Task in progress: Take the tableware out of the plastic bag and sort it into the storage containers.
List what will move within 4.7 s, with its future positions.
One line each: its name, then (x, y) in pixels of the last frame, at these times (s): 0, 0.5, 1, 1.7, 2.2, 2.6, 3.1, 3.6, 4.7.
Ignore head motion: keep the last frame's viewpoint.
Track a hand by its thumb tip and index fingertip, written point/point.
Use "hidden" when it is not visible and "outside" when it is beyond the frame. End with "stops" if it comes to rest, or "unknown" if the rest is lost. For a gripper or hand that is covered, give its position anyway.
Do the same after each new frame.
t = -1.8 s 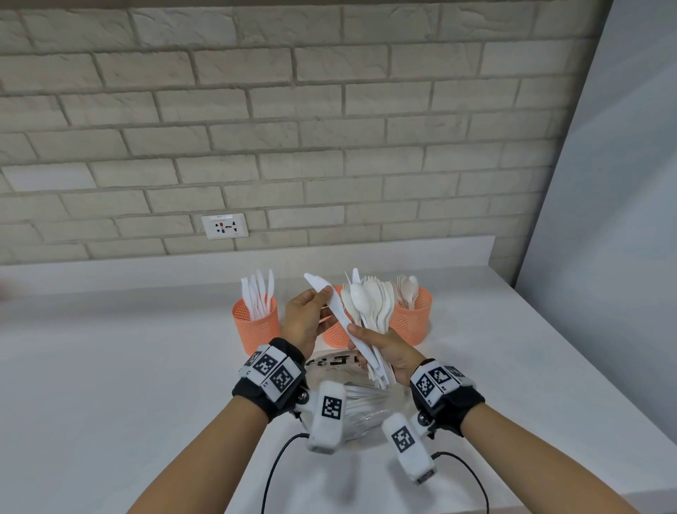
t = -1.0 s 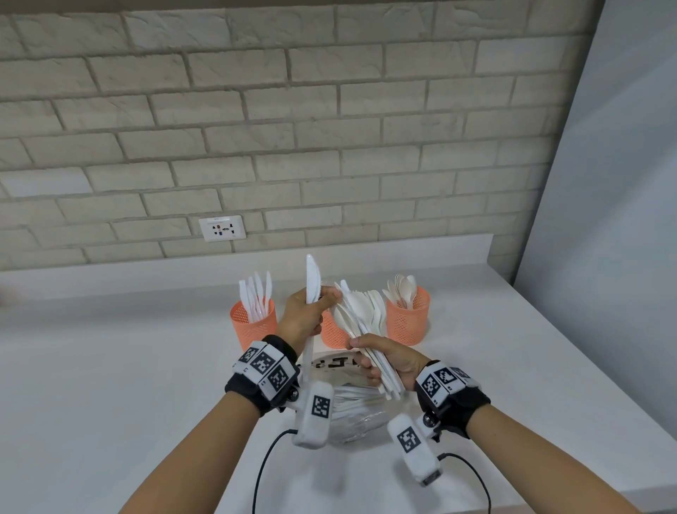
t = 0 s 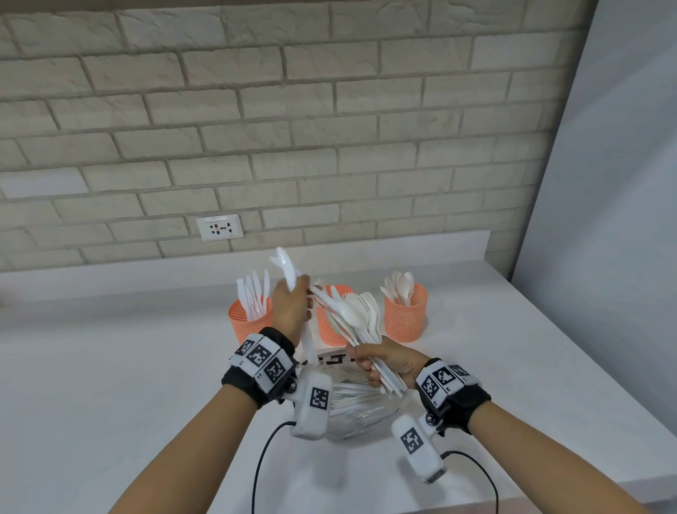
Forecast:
bunch of white plastic cutlery, mostly spoons: (365, 337) (369, 339) (373, 342) (367, 341) (367, 329) (376, 323) (372, 328) (351, 338) (364, 353)
small bunch of white plastic knives: (294, 289) (301, 300) (297, 291) (283, 288) (269, 303) (217, 260) (256, 288) hidden hidden
left hand: (304, 277)/(310, 286) (323, 287)/(323, 295) (311, 278)/(313, 288) (290, 276)/(300, 285) (281, 290)/(288, 303) (230, 242)/(235, 267) (267, 279)/(254, 284) (319, 283)/(328, 295) (295, 249)/(298, 256)
right hand: (344, 353)/(352, 353) (350, 347)/(354, 352) (352, 352)/(359, 355) (342, 353)/(353, 358) (343, 330)/(350, 336) (349, 328)/(350, 324) (345, 343)/(350, 339) (324, 353)/(328, 346) (342, 364)/(347, 364)

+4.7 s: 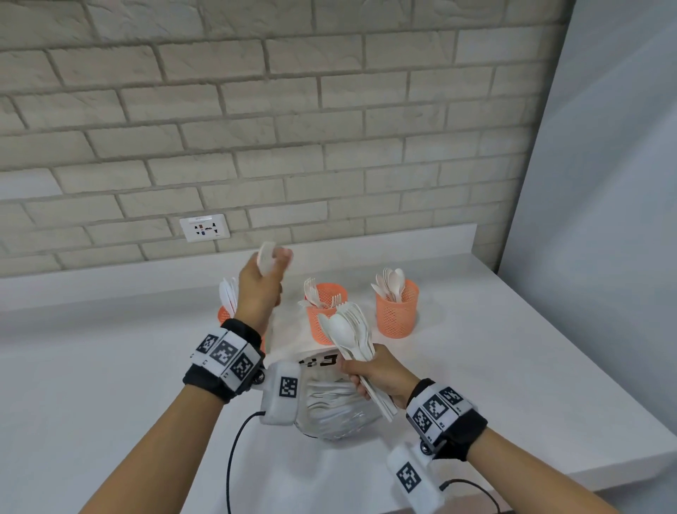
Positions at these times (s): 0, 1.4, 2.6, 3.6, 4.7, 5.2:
bunch of white plastic cutlery, mostly spoons: (358, 352) (359, 350) (364, 356) (373, 345) (444, 316) (453, 320)
small bunch of white plastic forks: (266, 272) (309, 302) (323, 308) (267, 283) (301, 244) (323, 266)
left hand: (284, 249)/(287, 257) (328, 282)/(332, 293) (331, 304)/(332, 308) (264, 261)/(270, 265) (308, 220)/(317, 246) (338, 262)/(331, 256)
right hand: (336, 365)/(341, 364) (342, 366)/(345, 363) (348, 372)/(344, 367) (355, 354)/(349, 359) (417, 312)/(438, 331) (427, 321)/(445, 335)

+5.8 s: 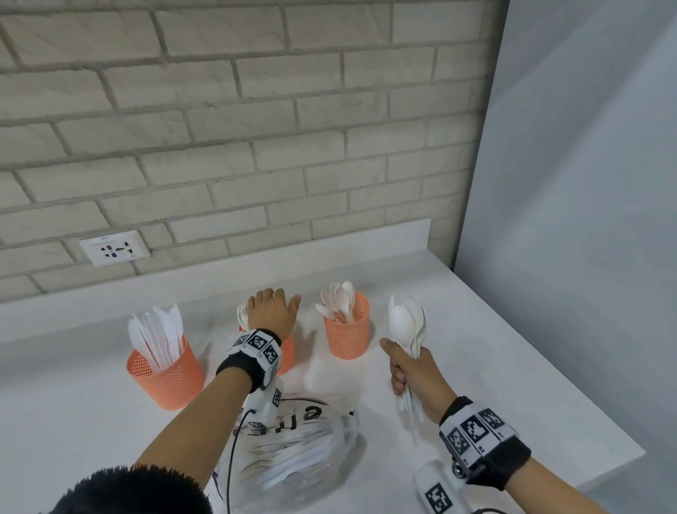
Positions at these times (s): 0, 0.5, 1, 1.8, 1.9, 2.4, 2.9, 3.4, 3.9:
bunch of white plastic cutlery, mostly spoons: (408, 346) (396, 326) (376, 312) (355, 298) (353, 296) hidden hidden hidden hidden
small bunch of white plastic forks: (261, 309) (267, 333) hidden hidden hidden hidden hidden hidden hidden
left hand: (296, 295)/(279, 293) (270, 270)/(281, 269) unknown
right hand: (382, 342)/(399, 363) (369, 316)/(373, 337) unknown

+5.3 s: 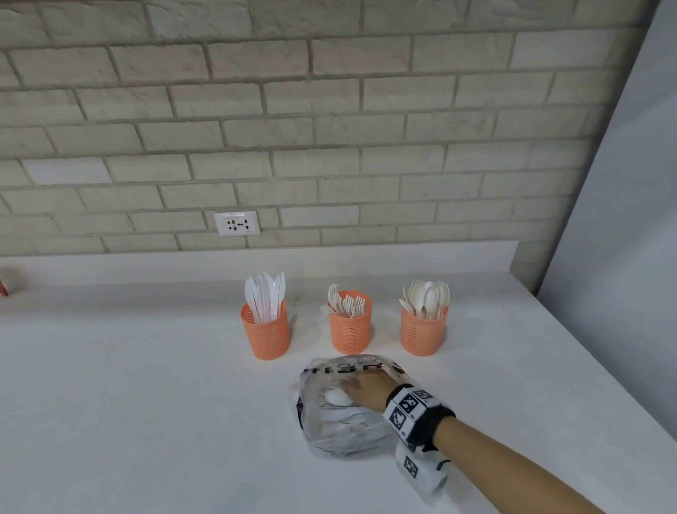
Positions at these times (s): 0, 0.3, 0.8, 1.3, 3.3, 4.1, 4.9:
bunch of mixed white plastic cutlery: hidden hidden hidden hidden hidden (356, 391) (367, 361)

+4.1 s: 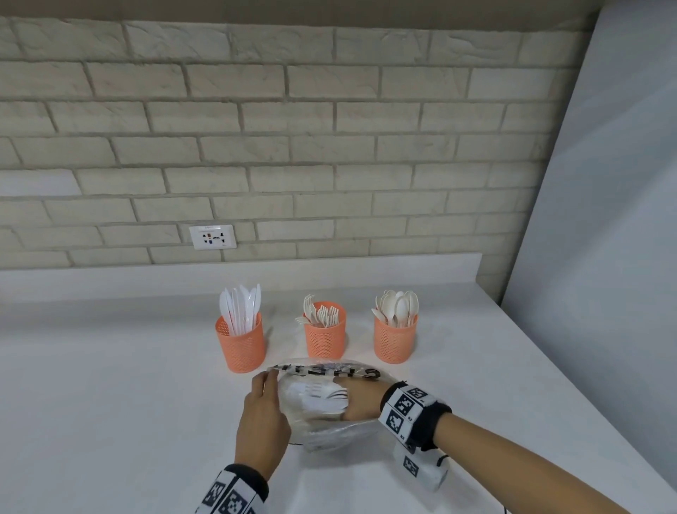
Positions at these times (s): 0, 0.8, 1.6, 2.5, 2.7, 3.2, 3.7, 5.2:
bunch of mixed white plastic cutlery: (330, 399) (340, 367) (349, 320) (353, 321) (354, 321) (346, 335) (348, 335) (339, 338)
clear plastic bag with black lettering: (328, 406) (331, 417) (334, 428) stops
left hand: (269, 417)/(282, 370) (284, 415)/(277, 377) (327, 360)/(358, 362) (337, 346)/(371, 355) (341, 345)/(357, 368) (326, 306)/(324, 309) (319, 301)/(320, 308) (330, 341)/(323, 347)
right hand: (324, 414)/(331, 380) (331, 390)/(331, 377) (325, 327)/(334, 318) (326, 333)/(331, 331) (334, 333)/(338, 329) (328, 353)/(330, 349) (320, 343)/(329, 343) (316, 354)/(321, 344)

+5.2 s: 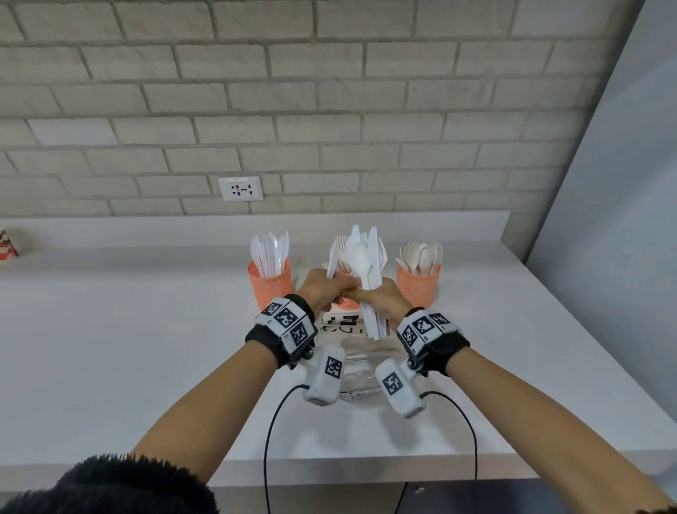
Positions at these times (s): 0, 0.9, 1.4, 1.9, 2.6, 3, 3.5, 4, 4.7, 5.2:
small bunch of white plastic knives: hidden (313, 257) (323, 252) (321, 253) (318, 238) (316, 244) (312, 238) (290, 224) (286, 261) (302, 242)
left hand: (358, 280)/(351, 285) (322, 240)/(329, 251) (343, 251)/(341, 257) (336, 246)/(334, 257) (332, 239)/(329, 246) (330, 238)/(335, 246) (329, 233)/(328, 240) (291, 216)/(303, 221) (286, 237)/(302, 247) (319, 242)/(317, 246)
right hand: (344, 292)/(348, 285) (347, 293)/(355, 296) (345, 302)/(354, 295) (347, 298)/(355, 290) (346, 291)/(353, 294) (353, 297)/(352, 291) (351, 305)/(348, 302) (350, 308)/(346, 305) (352, 303)/(349, 299) (352, 310)/(348, 307)

